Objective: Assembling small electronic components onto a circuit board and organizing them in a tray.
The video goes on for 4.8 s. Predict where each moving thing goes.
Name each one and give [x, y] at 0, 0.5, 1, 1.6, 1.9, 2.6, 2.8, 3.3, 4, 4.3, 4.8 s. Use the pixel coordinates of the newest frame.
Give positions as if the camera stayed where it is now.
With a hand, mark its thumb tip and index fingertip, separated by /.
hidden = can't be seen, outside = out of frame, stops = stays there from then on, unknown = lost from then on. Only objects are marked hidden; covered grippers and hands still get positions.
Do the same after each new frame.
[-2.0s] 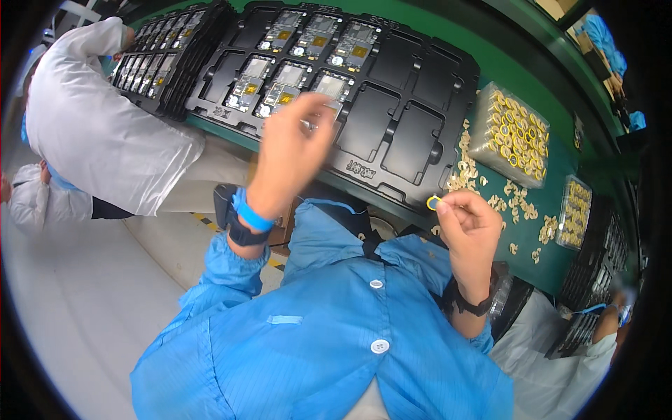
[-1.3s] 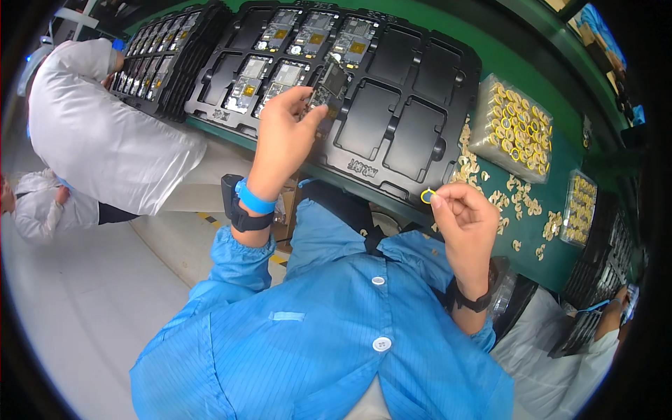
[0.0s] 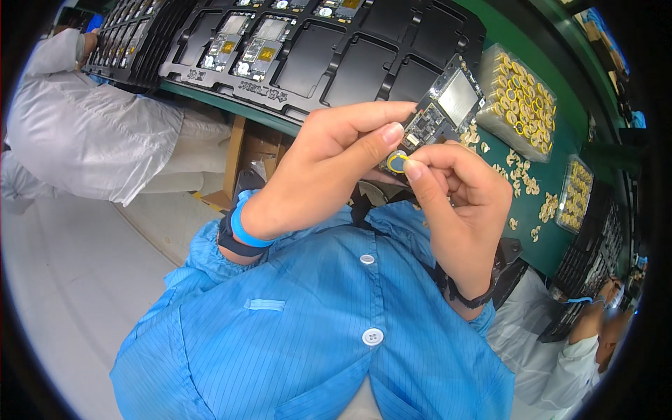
circuit board with silver shield: [438, 115] [432, 117] [436, 114] [432, 112] [431, 111] [429, 114] [404, 120] [377, 137] [354, 126] [363, 122] [481, 3]
yellow-rimmed coin battery: [398, 163] [395, 165] [398, 160] [394, 159] [395, 155] [390, 154] [375, 159] [349, 176] [321, 171] [328, 170] [453, 30]
left hand: [400, 134]/[421, 109] [400, 135]/[420, 110] [396, 156]/[421, 111] [392, 162]/[417, 103] [389, 158]/[414, 99] [383, 153]/[409, 94] [390, 155]/[402, 103] [369, 178]/[382, 132] [343, 190]/[362, 155] [347, 186]/[368, 153] [335, 93]/[339, 72]
right hand: [413, 169]/[413, 167] [410, 169]/[410, 169] [409, 167]/[412, 168] [405, 167]/[413, 166] [417, 165]/[417, 143] [421, 179]/[406, 148] [420, 179]/[402, 152] [406, 173]/[409, 173] [394, 170]/[395, 160] [398, 173]/[398, 161] [499, 49]/[504, 67]

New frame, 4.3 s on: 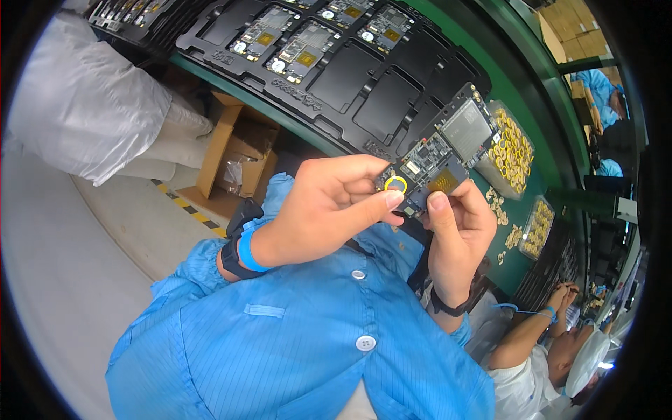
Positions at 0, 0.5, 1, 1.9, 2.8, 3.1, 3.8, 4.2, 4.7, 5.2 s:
circuit board with silver shield: [439, 153] [515, 81] [501, 35] [502, 27] [546, 87] stops
yellow-rimmed coin battery: [395, 186] [494, 98] [491, 41] [492, 35] [543, 90] stops
circuit board with silver shield: [385, 28] [385, 28] [385, 28] [385, 28] [385, 23] [384, 19] [369, 80] [379, 82] stops
yellow-rimmed coin battery: hidden hidden hidden hidden hidden hidden [506, 161] [476, 168] [451, 171] [452, 171]
left hand: [393, 202]/[408, 177] [367, 114]/[374, 96] [362, 121]/[368, 108] [355, 117]/[365, 107] [378, 40]/[370, 25] [376, 30]/[378, 11] [355, 87]/[358, 78] [380, 111]/[386, 89] [444, 171]/[448, 162] [453, 174]/[452, 171]
right hand: [434, 197]/[431, 187] [511, 112]/[510, 125] [498, 46]/[497, 51] [500, 45]/[497, 53] [517, 154]/[517, 148] [508, 157]/[508, 151] [515, 157]/[507, 156] [484, 169]/[476, 164] [456, 177]/[453, 162] [451, 180]/[457, 172]

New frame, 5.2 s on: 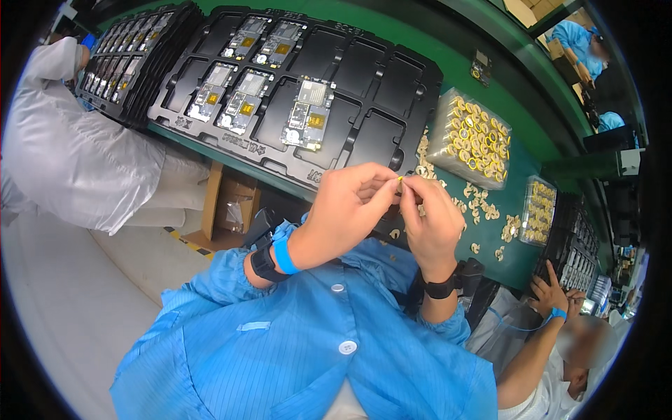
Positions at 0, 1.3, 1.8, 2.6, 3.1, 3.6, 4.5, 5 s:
circuit board with silver shield: [310, 113] [310, 113] [310, 113] [310, 113] [310, 113] [317, 118] [378, 139] [376, 138]
yellow-rimmed coin battery: [400, 181] [411, 184] [410, 188] [405, 234] [408, 200] [374, 189] [343, 183] [339, 183]
left hand: [397, 184]/[400, 181] [396, 195]/[407, 179] [399, 203]/[403, 185] [386, 234]/[403, 230] [293, 138]/[285, 123] [292, 134]/[290, 123] [332, 190]/[344, 152] [333, 195]/[341, 157]
right hand: [404, 189]/[407, 180] [412, 195]/[407, 189] [412, 199]/[407, 194] [422, 218]/[410, 222] [414, 201]/[412, 200] [382, 194]/[381, 190] [352, 189]/[356, 186] [348, 194]/[353, 189]

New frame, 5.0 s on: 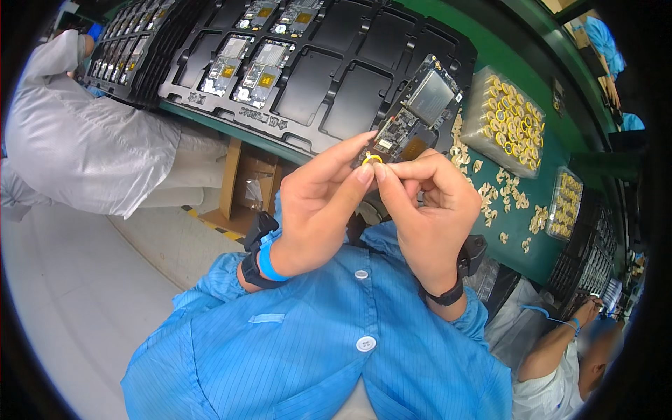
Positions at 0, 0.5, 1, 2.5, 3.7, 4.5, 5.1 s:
circuit board with silver shield: [415, 113] [411, 115] [401, 127] [499, 38] [534, 47] stops
yellow-rimmed coin battery: [372, 162] [365, 159] [357, 161] [493, 44] [530, 54] stops
circuit board with silver shield: [264, 71] [264, 71] [264, 71] [264, 71] [266, 64] [401, 106] [380, 110]
yellow-rimmed coin battery: hidden hidden hidden hidden hidden [458, 138] [447, 155]
left hand: [365, 175]/[374, 133] [362, 169]/[372, 129] [353, 152]/[367, 128] [254, 98]/[235, 77] [259, 88]/[251, 69] [356, 151]/[379, 113] [348, 150]/[350, 105]
right hand: [380, 174]/[387, 170] [380, 174]/[383, 156] [415, 167]/[423, 153] [509, 38]/[512, 29] [501, 121]/[505, 117] [434, 167]/[442, 147] [436, 166]/[440, 146]

